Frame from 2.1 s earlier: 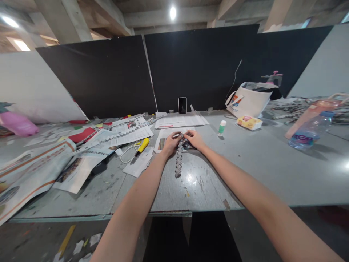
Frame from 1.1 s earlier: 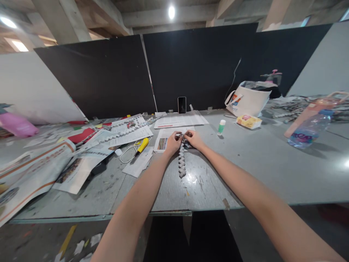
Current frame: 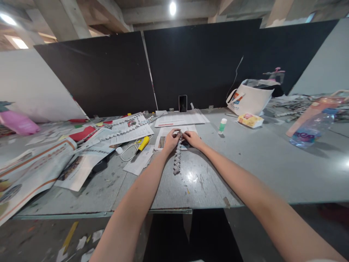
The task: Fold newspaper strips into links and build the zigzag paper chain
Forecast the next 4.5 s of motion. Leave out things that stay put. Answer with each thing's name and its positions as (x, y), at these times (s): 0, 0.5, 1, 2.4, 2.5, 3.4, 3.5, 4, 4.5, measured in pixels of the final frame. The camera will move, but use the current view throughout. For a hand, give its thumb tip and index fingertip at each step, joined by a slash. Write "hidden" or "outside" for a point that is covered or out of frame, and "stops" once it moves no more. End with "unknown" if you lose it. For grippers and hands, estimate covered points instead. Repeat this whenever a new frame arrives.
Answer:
right hand: (181, 133)/(185, 140) (182, 133)/(183, 137) (183, 132)/(183, 136) (183, 132)/(184, 137) (183, 131)/(184, 137) (183, 131)/(185, 138) (183, 131)/(185, 137) (181, 131)/(186, 137) (181, 133)/(179, 130)

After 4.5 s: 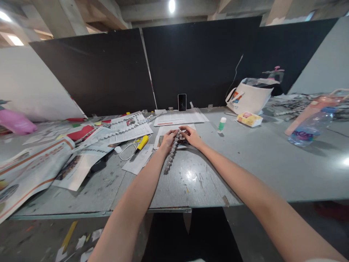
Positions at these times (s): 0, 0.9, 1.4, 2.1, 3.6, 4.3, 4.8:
small newspaper strip: (140, 158) (140, 158) (140, 158) (140, 158) (144, 154) (180, 140) (180, 141)
left hand: (180, 129)/(177, 132) (181, 131)/(176, 134) (178, 129)/(173, 133) (179, 133)/(179, 135) (148, 147)/(151, 139) (179, 130)/(175, 131) (175, 132)/(175, 133)
right hand: (180, 132)/(179, 129) (180, 132)/(181, 131) (181, 132)/(179, 130) (184, 138)/(177, 132) (184, 139)/(177, 135) (181, 132)/(183, 134) (181, 131)/(184, 133)

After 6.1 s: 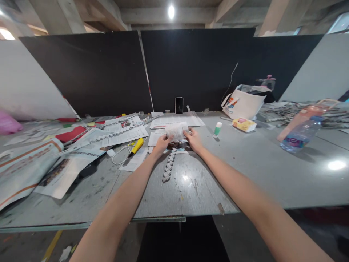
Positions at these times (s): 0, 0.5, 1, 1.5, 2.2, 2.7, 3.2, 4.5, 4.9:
right hand: (183, 131)/(185, 131) (182, 133)/(182, 133) (183, 133)/(182, 134) (181, 131)/(181, 139) (180, 131)/(181, 140) (181, 131)/(181, 139) (182, 130)/(182, 139) (182, 134)/(181, 134) (178, 131)/(178, 140)

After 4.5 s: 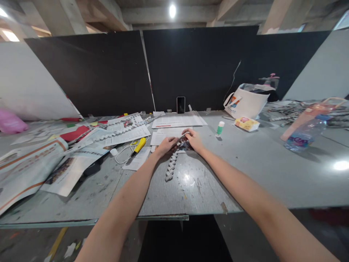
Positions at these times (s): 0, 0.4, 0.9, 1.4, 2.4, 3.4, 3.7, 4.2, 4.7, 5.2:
right hand: (184, 133)/(183, 133) (180, 130)/(181, 139) (183, 129)/(180, 134) (184, 129)/(184, 134) (184, 130)/(185, 134) (179, 133)/(179, 136) (182, 129)/(181, 134) (183, 128)/(181, 133) (179, 137)/(173, 134) (178, 134)/(176, 137)

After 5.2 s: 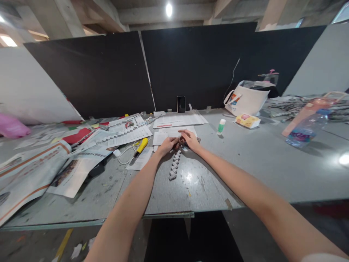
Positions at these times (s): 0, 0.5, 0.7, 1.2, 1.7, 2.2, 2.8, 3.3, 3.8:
right hand: (180, 133)/(178, 136) (180, 131)/(186, 140) (179, 132)/(184, 140) (177, 134)/(182, 142) (178, 133)/(181, 143) (179, 133)/(181, 143) (176, 136)/(181, 145) (177, 137)/(179, 143) (178, 137)/(179, 138)

